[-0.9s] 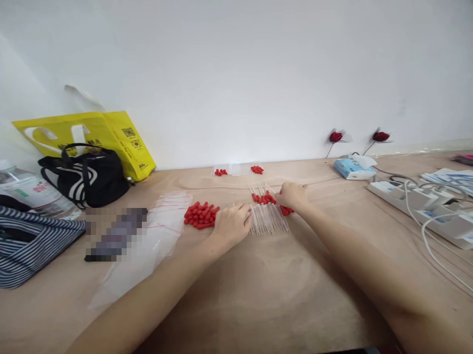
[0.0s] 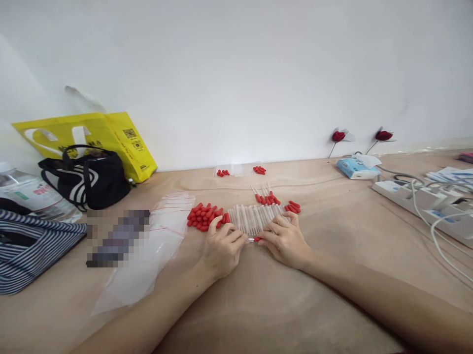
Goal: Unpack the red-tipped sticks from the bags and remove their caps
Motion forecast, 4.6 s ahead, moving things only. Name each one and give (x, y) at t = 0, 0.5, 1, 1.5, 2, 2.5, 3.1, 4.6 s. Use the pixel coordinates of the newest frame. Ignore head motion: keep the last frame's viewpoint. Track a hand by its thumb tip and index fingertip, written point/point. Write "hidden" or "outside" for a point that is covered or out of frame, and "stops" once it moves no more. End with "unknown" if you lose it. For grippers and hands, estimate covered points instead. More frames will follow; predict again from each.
clear glass stick: (248, 240) (249, 242) (246, 231) (249, 203) hidden hidden hidden hidden
red rubber cap: (258, 240) (259, 241) (276, 218) (291, 202) hidden hidden hidden hidden
clear glass stick: hidden hidden hidden hidden hidden (267, 191) (249, 245) (257, 203)
red rubber cap: hidden hidden hidden hidden (270, 200) (270, 200) (259, 245) (290, 197)
left hand: (245, 239)/(246, 242) (246, 241)/(247, 244) (234, 233)/(242, 233) (250, 209)/(250, 212) (250, 216)/(250, 209) (237, 214)/(239, 206) (249, 244)/(248, 248) (260, 208)/(261, 204)
right hand: (258, 240)/(258, 238) (264, 241)/(263, 243) (280, 218)/(277, 216) (287, 194)/(292, 199) (267, 191)/(275, 196) (270, 192)/(273, 196) (260, 245)/(261, 244) (293, 195)/(297, 201)

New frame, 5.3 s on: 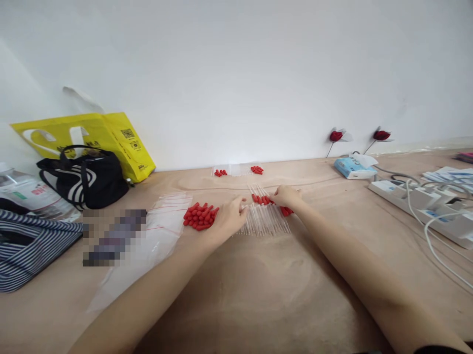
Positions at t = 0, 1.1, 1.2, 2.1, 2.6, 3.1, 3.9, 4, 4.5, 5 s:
clear glass stick: (265, 193) (246, 240) (247, 241) (236, 234) (245, 201) hidden hidden hidden hidden hidden
red rubber cap: (271, 200) (255, 240) (256, 241) (270, 227) (281, 195) hidden hidden hidden hidden hidden
clear glass stick: hidden hidden hidden hidden hidden (265, 191) (247, 237) (247, 236) (246, 238) (221, 208)
red rubber cap: hidden hidden hidden (267, 199) (267, 199) (263, 212) (256, 237) (256, 236) (261, 235) (280, 202)
left hand: (246, 209)/(246, 203) (248, 241)/(250, 241) (248, 242)/(247, 244) (234, 235)/(237, 237) (244, 207)/(246, 207) (250, 215)/(253, 209) (243, 236)/(249, 231) (245, 239)/(249, 237) (236, 237)/(238, 241) (216, 213)/(221, 212)
right hand: (269, 197)/(275, 201) (257, 240)/(256, 237) (257, 242)/(258, 240) (270, 230)/(268, 231) (277, 196)/(281, 200) (268, 196)/(272, 200) (260, 235)/(265, 239) (259, 238)/(261, 239) (268, 233)/(266, 234) (280, 205)/(281, 206)

